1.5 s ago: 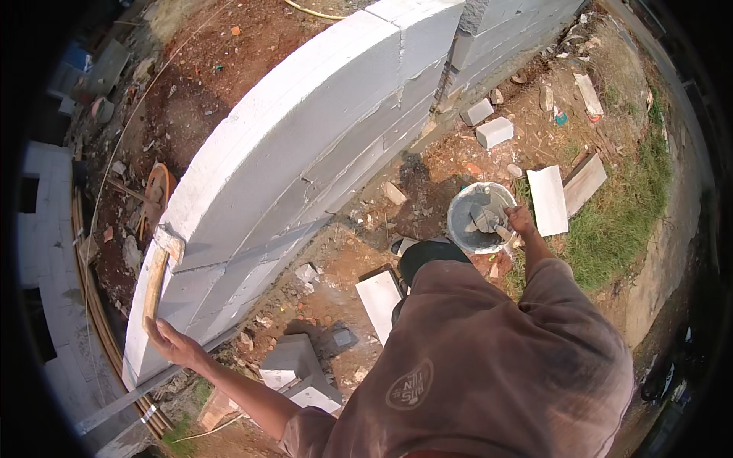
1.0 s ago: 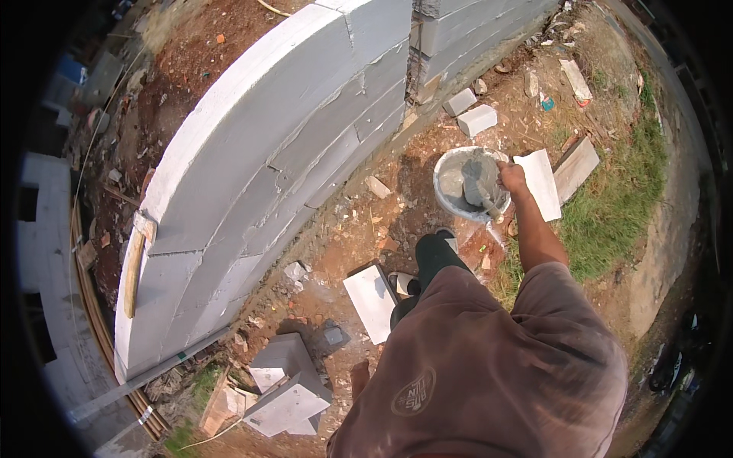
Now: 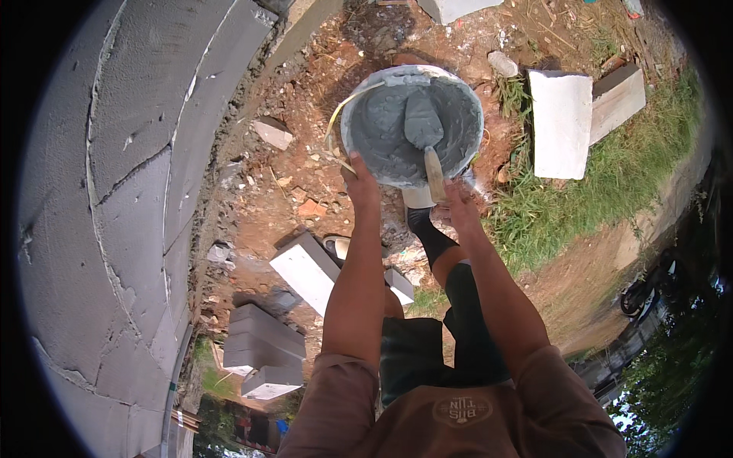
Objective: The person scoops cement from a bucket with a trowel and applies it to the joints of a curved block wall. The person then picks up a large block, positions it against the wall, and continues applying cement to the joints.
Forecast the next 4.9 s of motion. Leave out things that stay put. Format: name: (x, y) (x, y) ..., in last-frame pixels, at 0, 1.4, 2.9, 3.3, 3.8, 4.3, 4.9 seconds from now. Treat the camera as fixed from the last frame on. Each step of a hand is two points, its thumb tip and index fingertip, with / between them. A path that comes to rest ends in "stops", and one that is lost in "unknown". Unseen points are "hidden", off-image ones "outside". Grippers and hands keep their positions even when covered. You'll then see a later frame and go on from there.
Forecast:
white mortar bucket: (411, 126) (237, 457) outside outside outside (130, 451) (138, 433)
wooden-handled steel trowel: (427, 140) (258, 432) (269, 400) (287, 398) (279, 413) hidden outside
left hand: (353, 152)/(348, 164) outside/(204, 446) outside outside outside outside/(145, 441) (143, 445)/(145, 419)
right hand: (448, 183)/(447, 187) outside/(265, 455) (307, 447)/(299, 430) (315, 451)/(306, 432) outside unknown

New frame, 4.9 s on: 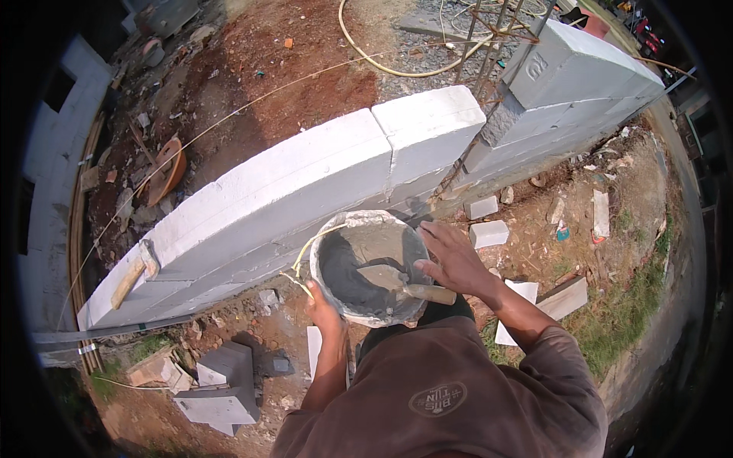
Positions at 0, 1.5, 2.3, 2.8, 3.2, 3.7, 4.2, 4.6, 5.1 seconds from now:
white mortar bucket: (369, 268) (288, 359) (266, 355) (281, 350) (282, 364) (283, 365) (286, 358) (291, 359) (293, 363)
wooden-handled hammer: (132, 277) (127, 288) (402, 321) (442, 160) (407, 137) (408, 115) (406, 121) (413, 112) (436, 130)
left hand: (309, 281)/(326, 278) (270, 397)/(285, 388) (238, 390)/(251, 387) (247, 379)/(264, 378) (253, 395)/(271, 394) (256, 396)/(278, 397) (260, 390)/(279, 390) (263, 389)/(280, 389) (267, 393)/(286, 394)
right hand: (418, 269)/(420, 236) (147, 279)/(143, 258) (415, 283)/(395, 247) (457, 186)/(465, 151) (423, 149)/(441, 137) (417, 133)/(437, 121) (416, 137)/(435, 123) (420, 129)/(441, 118) (444, 154)/(459, 140)

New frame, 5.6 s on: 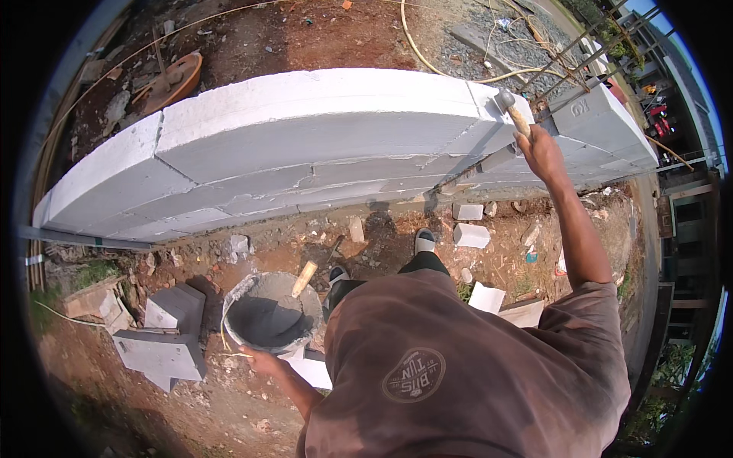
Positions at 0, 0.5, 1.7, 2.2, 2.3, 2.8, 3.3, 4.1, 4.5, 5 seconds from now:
white mortar bucket: (273, 314) (276, 324) (286, 344) (291, 358) (286, 357) (264, 339) (268, 292) (360, 231) (402, 214) (381, 232)
wooden-handled steel trowel: (295, 294) (295, 294) (295, 294) (295, 294) (295, 294) (295, 294) (294, 283) (398, 251) (503, 118) (507, 125)
wooden-handled hammer: (517, 118) (307, 136) (171, 181) (168, 153) (123, 173) (157, 129) stops
left hand: (239, 346)/(254, 351) (249, 359)/(266, 359) (275, 381)/(286, 373) (283, 391)/(296, 382) (281, 394)/(294, 384) (248, 375)/(262, 366) (226, 319)/(245, 319) (290, 236)/(304, 237) (334, 212)/(348, 217) (332, 231)/(341, 240)
right hand: (517, 134)/(526, 127) (279, 109)/(290, 91) (158, 168)/(156, 150) (152, 136)/(152, 130) (127, 166)/(118, 153) (232, 262)/(221, 242) (324, 283)/(322, 261) (435, 273)/(423, 266) (524, 165)/(522, 145) (527, 167)/(529, 144)

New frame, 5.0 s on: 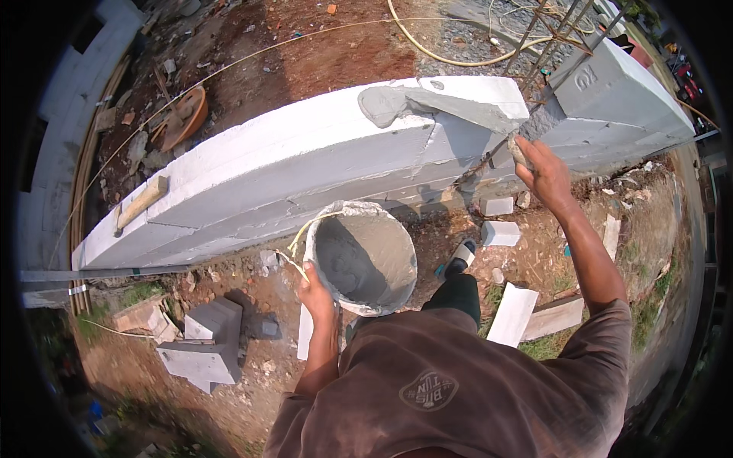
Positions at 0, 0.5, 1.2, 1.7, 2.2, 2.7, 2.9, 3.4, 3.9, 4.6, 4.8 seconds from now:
white mortar bucket: (361, 258) (380, 252) (374, 261) (363, 265) (365, 259) (362, 263) (360, 264) (358, 266) (342, 261) (318, 268) (323, 255)
wooden-handled steel trowel: (486, 119) (517, 121) (492, 118) (534, 130) (491, 135) (477, 136) (527, 124) (510, 145) (398, 234) (336, 301) (347, 287)
left hand: (307, 263)/(321, 268) (322, 253)/(336, 263) (322, 257)/(336, 264) (314, 260)/(328, 268) (314, 253)/(327, 266) (313, 257)/(326, 269) (309, 258)/(323, 271) (308, 261)/(323, 269) (290, 257)/(307, 269) (257, 267)/(273, 272) (256, 257)/(272, 256)
right hand: (521, 168)/(518, 139) (535, 170)/(541, 145) (497, 189)/(508, 154) (545, 188)/(554, 157) (486, 206)/(504, 177) (499, 201)/(504, 164) (536, 182)/(546, 151) (506, 213)/(525, 185) (420, 289)/(423, 259) (357, 316)/(364, 313) (381, 309)/(378, 307)

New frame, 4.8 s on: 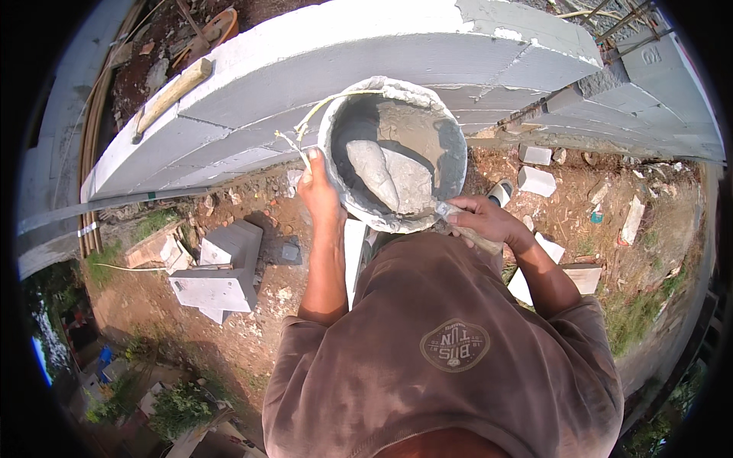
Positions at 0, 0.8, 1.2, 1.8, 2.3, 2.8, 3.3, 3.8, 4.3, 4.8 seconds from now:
white mortar bucket: (392, 155) (377, 167) (368, 167) (373, 171) (371, 174) (369, 174) (359, 174) (346, 162) (339, 191) (337, 192)
wooden-handled steel trowel: (415, 192) (421, 83) (405, 82) (543, 44) (544, 72) (481, 136) (378, 206) (371, 170) (361, 72) (433, 16)
left hand: (312, 151)/(329, 153) (317, 166)/(333, 180) (310, 169)/(324, 188) (318, 169)/(331, 185) (311, 175)/(323, 191) (311, 173)/(327, 183) (314, 167)/(329, 187) (275, 181)/(294, 177) (283, 209)/(300, 214) (284, 209)/(301, 211)
right hand: (451, 219)/(444, 219) (483, 137)/(472, 99) (462, 141)/(449, 103) (554, 114)/(563, 78) (553, 139)/(564, 107) (493, 199)/(503, 165) (401, 223)/(404, 210) (431, 205)/(412, 193) (417, 138)/(403, 100) (477, 84)/(472, 42)

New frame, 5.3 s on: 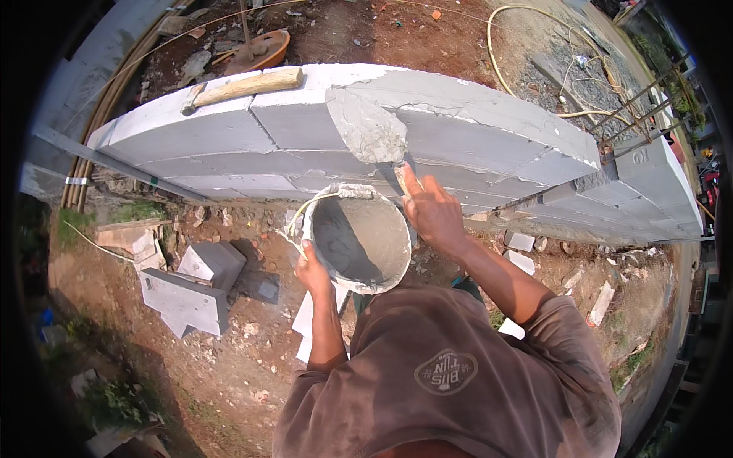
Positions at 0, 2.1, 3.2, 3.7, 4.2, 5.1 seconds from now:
white mortar bucket: (357, 238) (355, 218) (335, 251) (344, 244) (349, 246) (369, 235)
wooden-handled steel trowel: (378, 137) (403, 142) (449, 105) (438, 109) (515, 115) (571, 169)
left hand: (303, 240)/(318, 247) (297, 223)/(316, 229) (287, 259)/(299, 258) (291, 249)/(305, 266) (297, 247)/(313, 256) (318, 229)/(326, 245)
right hand: (408, 204)/(408, 170) (455, 196)/(434, 174) (474, 161)/(473, 125) (465, 171)/(464, 133) (530, 166)/(536, 137) (571, 229)/(582, 201)

